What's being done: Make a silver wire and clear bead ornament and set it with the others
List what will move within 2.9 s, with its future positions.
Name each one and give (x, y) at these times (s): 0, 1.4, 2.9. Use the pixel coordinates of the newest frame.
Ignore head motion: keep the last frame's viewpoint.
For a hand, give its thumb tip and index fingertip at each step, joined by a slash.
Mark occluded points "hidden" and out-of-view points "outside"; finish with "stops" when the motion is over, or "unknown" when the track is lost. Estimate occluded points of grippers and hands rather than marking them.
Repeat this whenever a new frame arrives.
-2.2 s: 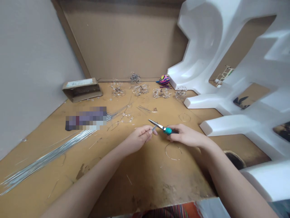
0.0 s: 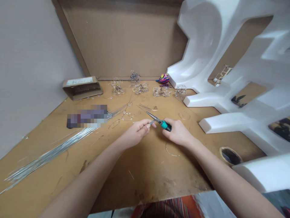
small bunch of short silver wires: (151, 123) (153, 120) (156, 127)
left hand: (153, 126)/(156, 128) (152, 124)/(156, 127) (157, 130)/(160, 132)

